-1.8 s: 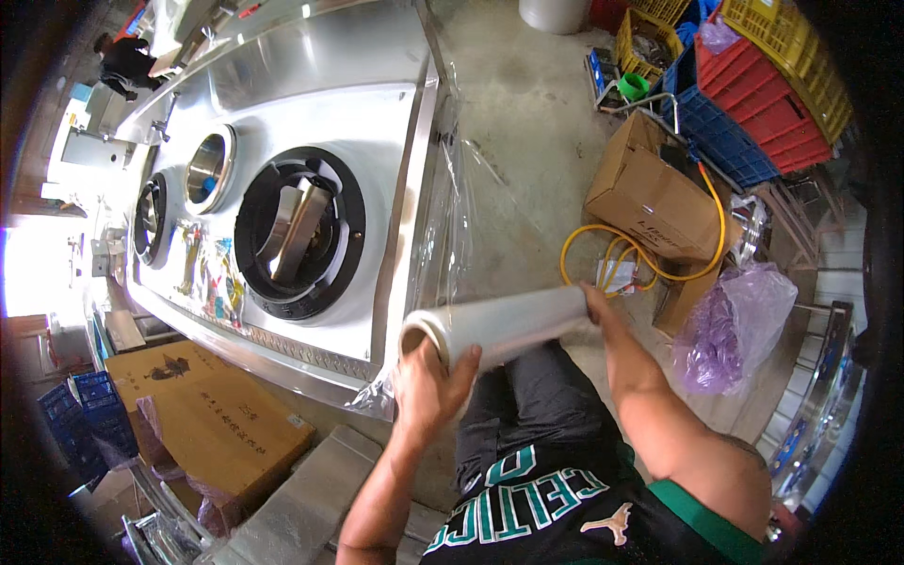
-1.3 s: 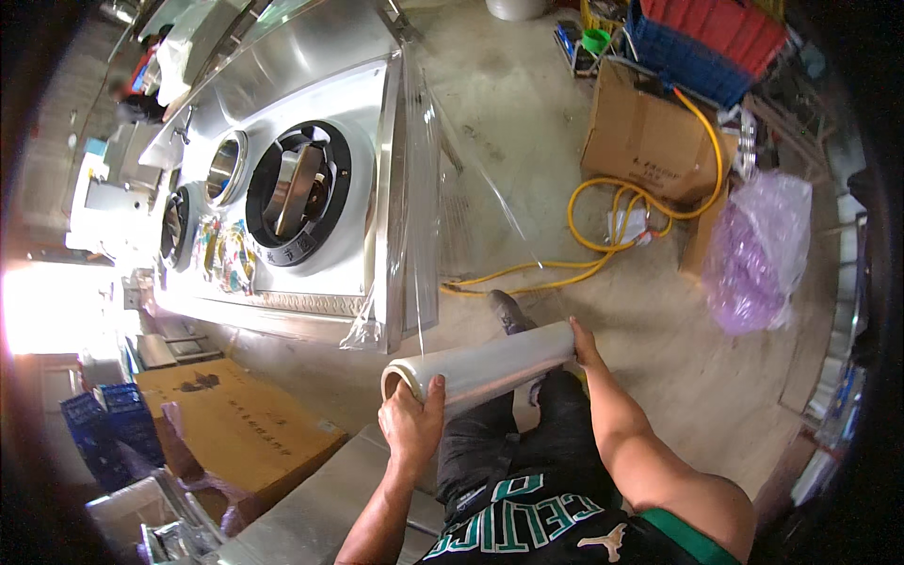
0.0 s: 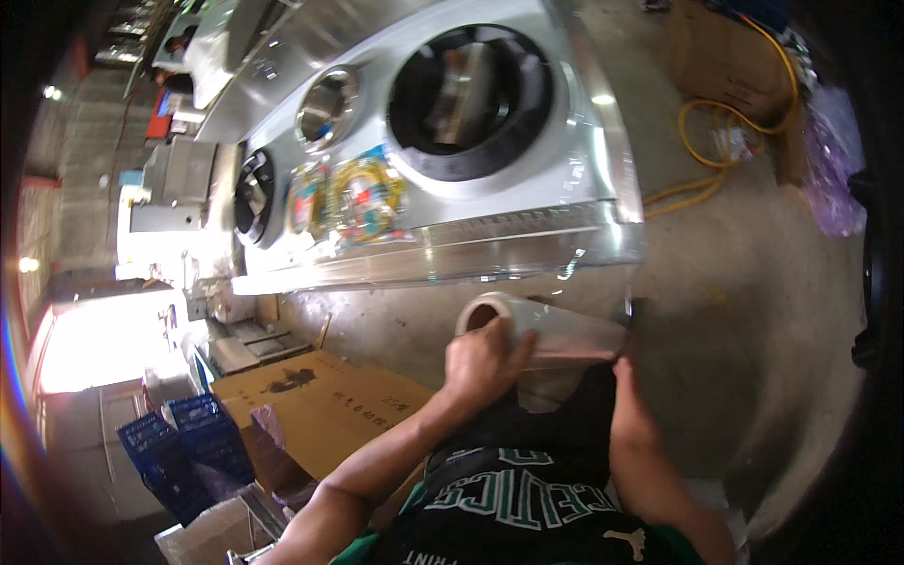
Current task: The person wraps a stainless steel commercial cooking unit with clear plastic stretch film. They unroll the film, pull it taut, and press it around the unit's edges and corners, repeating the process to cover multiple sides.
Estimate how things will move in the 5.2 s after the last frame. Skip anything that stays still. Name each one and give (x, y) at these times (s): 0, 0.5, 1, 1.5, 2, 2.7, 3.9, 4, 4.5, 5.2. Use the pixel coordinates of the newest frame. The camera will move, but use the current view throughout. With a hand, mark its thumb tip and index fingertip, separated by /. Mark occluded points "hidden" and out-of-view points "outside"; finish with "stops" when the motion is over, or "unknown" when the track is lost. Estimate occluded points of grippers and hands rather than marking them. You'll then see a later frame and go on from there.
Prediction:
roll of clear stretch film: (548, 331) (500, 356) (382, 366) (285, 328) (245, 315) (212, 271) (277, 235) (278, 235) (286, 236) (283, 241)
left hand: (533, 334)/(503, 341) (400, 311)/(398, 297) (285, 312)/(295, 304) (223, 275)/(236, 271) (202, 267)/(211, 264) (190, 224)/(193, 223) (270, 191)/(274, 187) (271, 191)/(274, 187) (274, 193)/(276, 195) (272, 194)/(281, 194)
right hand: (625, 328)/(616, 329) (585, 412)/(580, 402) (455, 446)/(463, 437) (338, 422)/(350, 417) (290, 392)/(298, 390) (239, 338)/(245, 340) (294, 285)/(298, 293) (295, 285)/(299, 294) (314, 293)/(317, 300) (304, 302)/(310, 302)

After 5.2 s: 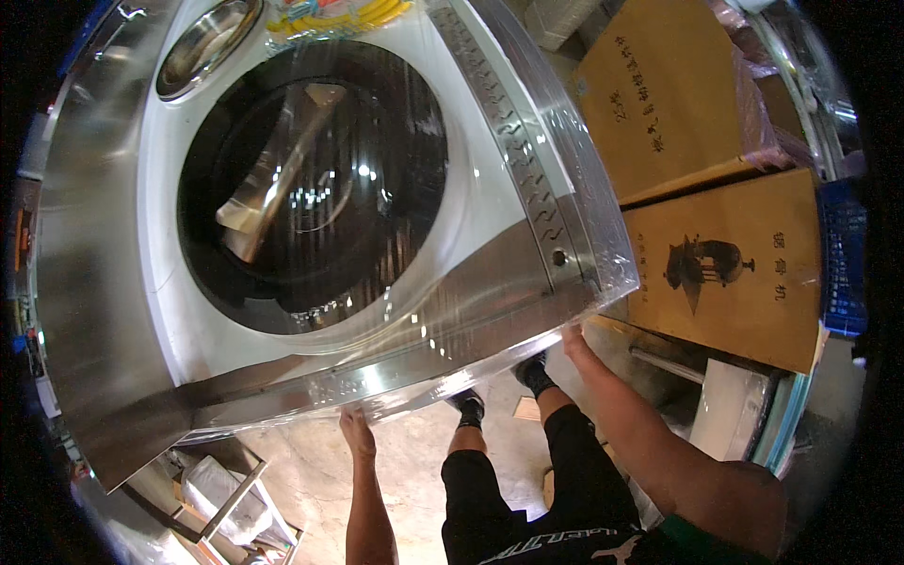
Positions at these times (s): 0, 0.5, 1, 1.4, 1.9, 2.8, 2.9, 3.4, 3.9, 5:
roll of clear stretch film: (463, 379) (470, 414) (495, 484) (494, 402) (461, 311) outside outside outside outside outside
left hand: (354, 407)/(357, 396) (376, 426)/(382, 428) (331, 512)/(318, 497) (258, 451)/(243, 438) (214, 302)/(222, 309) outside outside outside outside outside
right hand: (569, 303)/(564, 310) (564, 373)/(548, 382) (627, 418)/(625, 405) (646, 261)/(648, 263) (640, 201)/(640, 215) outside outside outside outside outside

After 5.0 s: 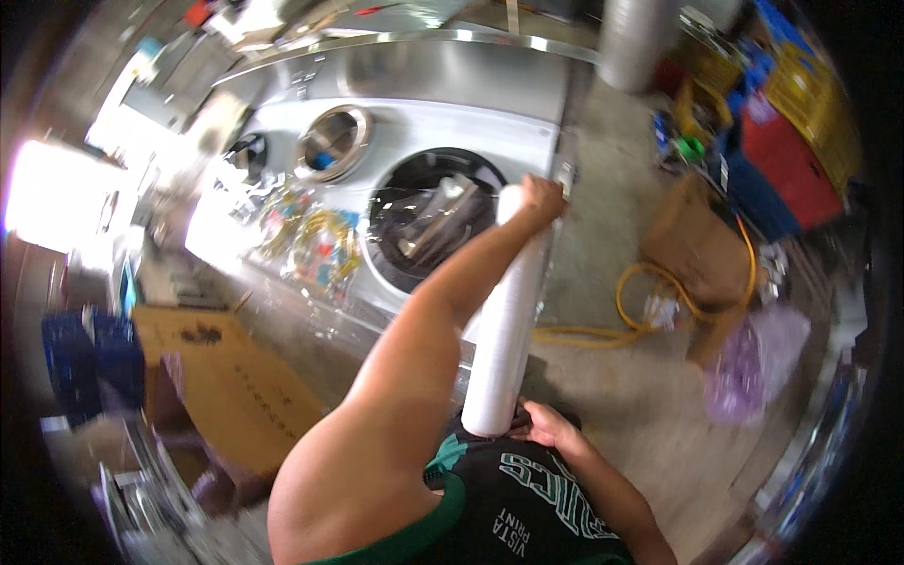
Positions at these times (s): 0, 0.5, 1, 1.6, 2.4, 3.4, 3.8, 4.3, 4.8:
roll of clear stretch film: (508, 311) (508, 304) (514, 311) (570, 317) (577, 320) (573, 309) (568, 311) (577, 314) (585, 316)
left hand: (563, 204)/(549, 195) (538, 312)/(489, 301) (479, 419)/(479, 425) (530, 466)/(539, 453) (546, 424)/(548, 413) (538, 378)/(540, 383) (527, 373)/(530, 377) (519, 369)/(521, 372) (546, 371)/(555, 377)
right hand: (516, 400)/(507, 405) (543, 233)/(552, 191) (509, 205)/(517, 186) (587, 192)/(581, 177) (595, 225)/(590, 209) (584, 234)/(595, 236) (573, 233)/(590, 239) (570, 234)/(571, 233) (588, 254)/(600, 249)

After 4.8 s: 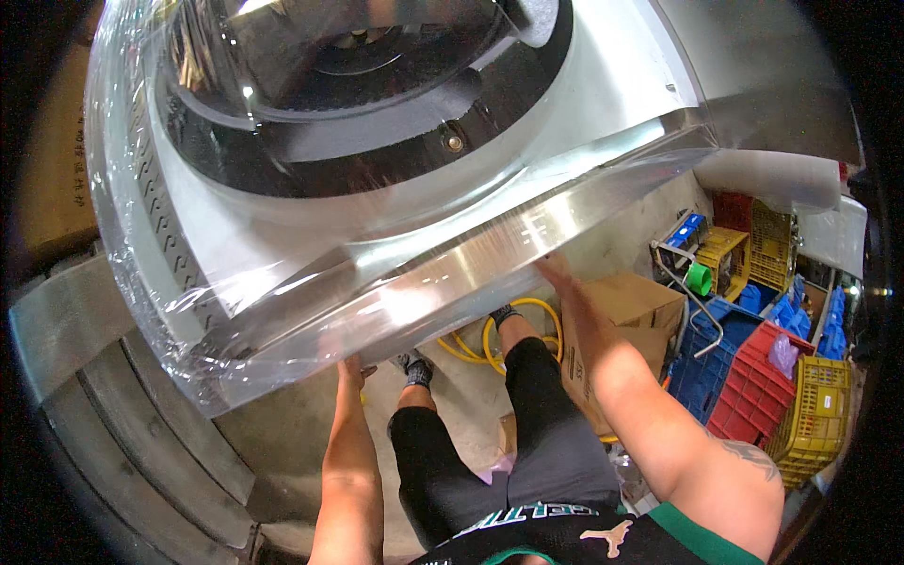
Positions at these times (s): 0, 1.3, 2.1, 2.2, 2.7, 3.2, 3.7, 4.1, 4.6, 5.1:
roll of clear stretch film: (449, 311) (478, 290) outside outside hidden outside stops
left hand: (353, 333)/(360, 341) (202, 404)/(224, 409) unknown
right hand: (521, 256)/(536, 261) (692, 146)/(673, 187) outside unknown

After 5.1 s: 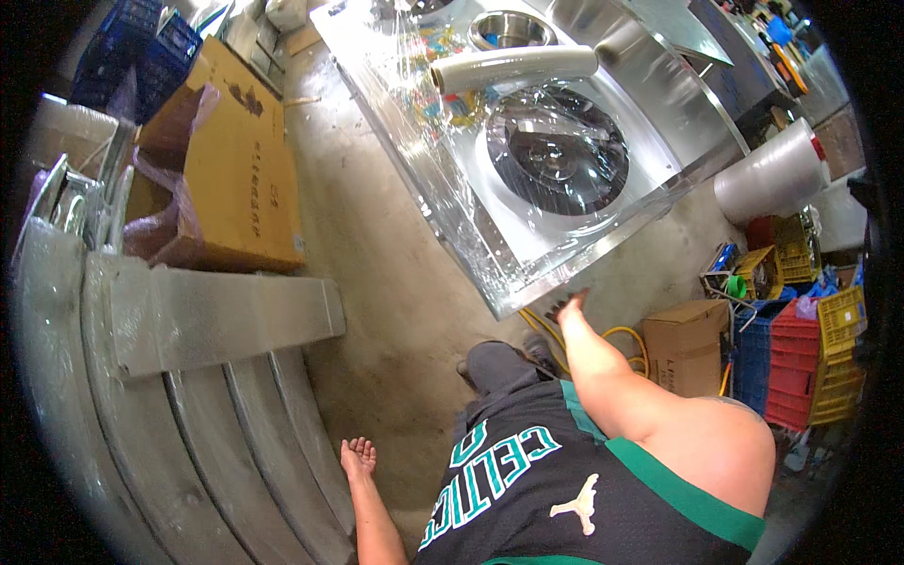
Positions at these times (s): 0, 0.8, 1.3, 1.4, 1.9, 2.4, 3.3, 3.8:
roll of clear stretch film: (514, 65) (514, 65) (505, 58) (500, 54) (496, 35) stops
left hand: (342, 437)/(356, 436) (275, 242)/(275, 250) (256, 150)/(255, 158) (256, 115)/(255, 122) (285, 40)/(286, 44) outside outside (553, 42)/(569, 46)
right hand: (590, 287)/(568, 293) (529, 84)/(561, 96) (488, 65)/(523, 68) (484, 68)/(516, 64) (437, 41)/(453, 37) (334, 42)/(335, 42) (340, 47)/(339, 50) (409, 86)/(403, 102)

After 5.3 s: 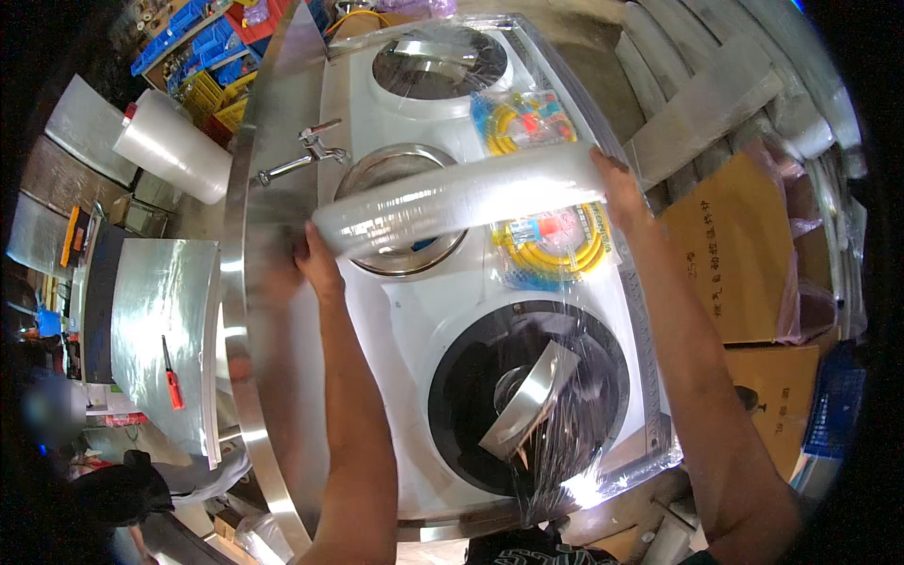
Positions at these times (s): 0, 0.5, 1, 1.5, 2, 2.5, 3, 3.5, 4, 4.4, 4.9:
roll of clear stretch film: (459, 196) (507, 354) (551, 537) outside (487, 564) (477, 517) (479, 495) (482, 494) (485, 492) (487, 491) (472, 490)
left hand: (307, 223)/(319, 220) (326, 361)/(335, 379) (399, 560)/(408, 556) outside (390, 564)/(396, 564) (390, 520)/(396, 518) (398, 489)/(395, 487) (400, 482)/(393, 479) (402, 477)/(392, 472) (401, 476)/(390, 470) (390, 492)/(390, 484)
right hand: (591, 149)/(583, 154) (657, 264)/(653, 286) (696, 436)/(687, 435) (623, 535)/(616, 533) (588, 519)/(583, 522) (567, 478)/(564, 481) (554, 460)/(558, 461) (553, 459)/(561, 457) (545, 461)/(554, 459) (541, 456)/(547, 462) (554, 462)/(545, 461)

